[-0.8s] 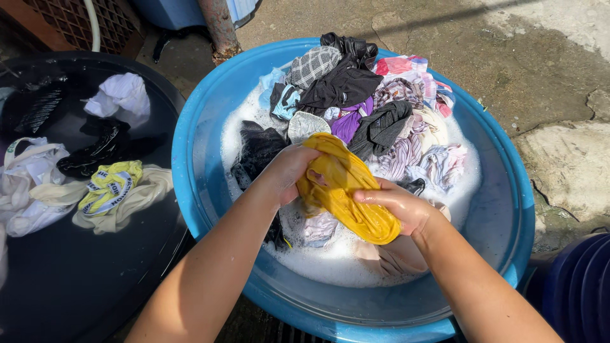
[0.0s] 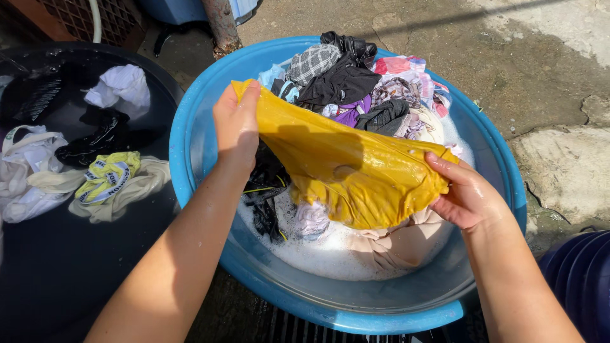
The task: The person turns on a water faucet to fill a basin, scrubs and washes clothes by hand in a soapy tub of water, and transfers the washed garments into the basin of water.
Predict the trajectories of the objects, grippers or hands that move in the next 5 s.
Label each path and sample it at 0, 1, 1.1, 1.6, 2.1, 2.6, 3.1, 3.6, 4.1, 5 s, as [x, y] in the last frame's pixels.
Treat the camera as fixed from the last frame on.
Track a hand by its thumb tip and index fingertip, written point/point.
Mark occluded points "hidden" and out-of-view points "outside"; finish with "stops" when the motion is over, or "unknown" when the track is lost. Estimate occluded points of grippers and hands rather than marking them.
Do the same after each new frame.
mustard yellow garment: [343, 167] [361, 168] [323, 169] [312, 189] [324, 194] [330, 134] [318, 161] [323, 183] [84, 132] [84, 132]
small pale lavender garment: [312, 219] [312, 219] [312, 219] [312, 219] [312, 219] [312, 219] hidden hidden hidden [358, 188]
left hand: [254, 85]/[262, 87] [352, 187]/[354, 147] [365, 181]/[363, 153] [325, 193]/[320, 192] [361, 181]/[356, 184] [300, 103]/[293, 102] [338, 145]/[325, 126] [308, 119]/[328, 141] [48, 39]/[71, 39] [331, 190]/[325, 187]
right hand: [421, 166]/[403, 157] [389, 166]/[387, 159] [364, 173]/[364, 152] [323, 227]/[323, 196] [334, 202]/[341, 170] [333, 158]/[334, 134] [349, 146]/[291, 152] [334, 151]/[324, 129] [243, 159]/[258, 136] [383, 163]/[380, 155]

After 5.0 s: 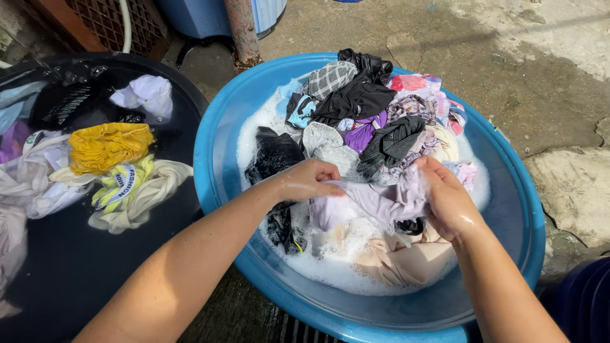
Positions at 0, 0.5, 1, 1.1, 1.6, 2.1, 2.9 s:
small pale lavender garment: [372, 201] [370, 221] [356, 178] [341, 171] [374, 174] [294, 198] [163, 144]
left hand: [345, 202]/[339, 199] [351, 234]/[360, 222] [348, 148]/[340, 155] [335, 146]/[350, 160] [400, 174]/[397, 158] [302, 126]/[297, 164] [337, 187]/[331, 176]
right hand: [398, 177]/[395, 168] [375, 251]/[372, 213] [356, 190]/[362, 178] [341, 190]/[347, 172] [352, 210]/[353, 196] [273, 211]/[275, 198] [432, 202]/[448, 188]

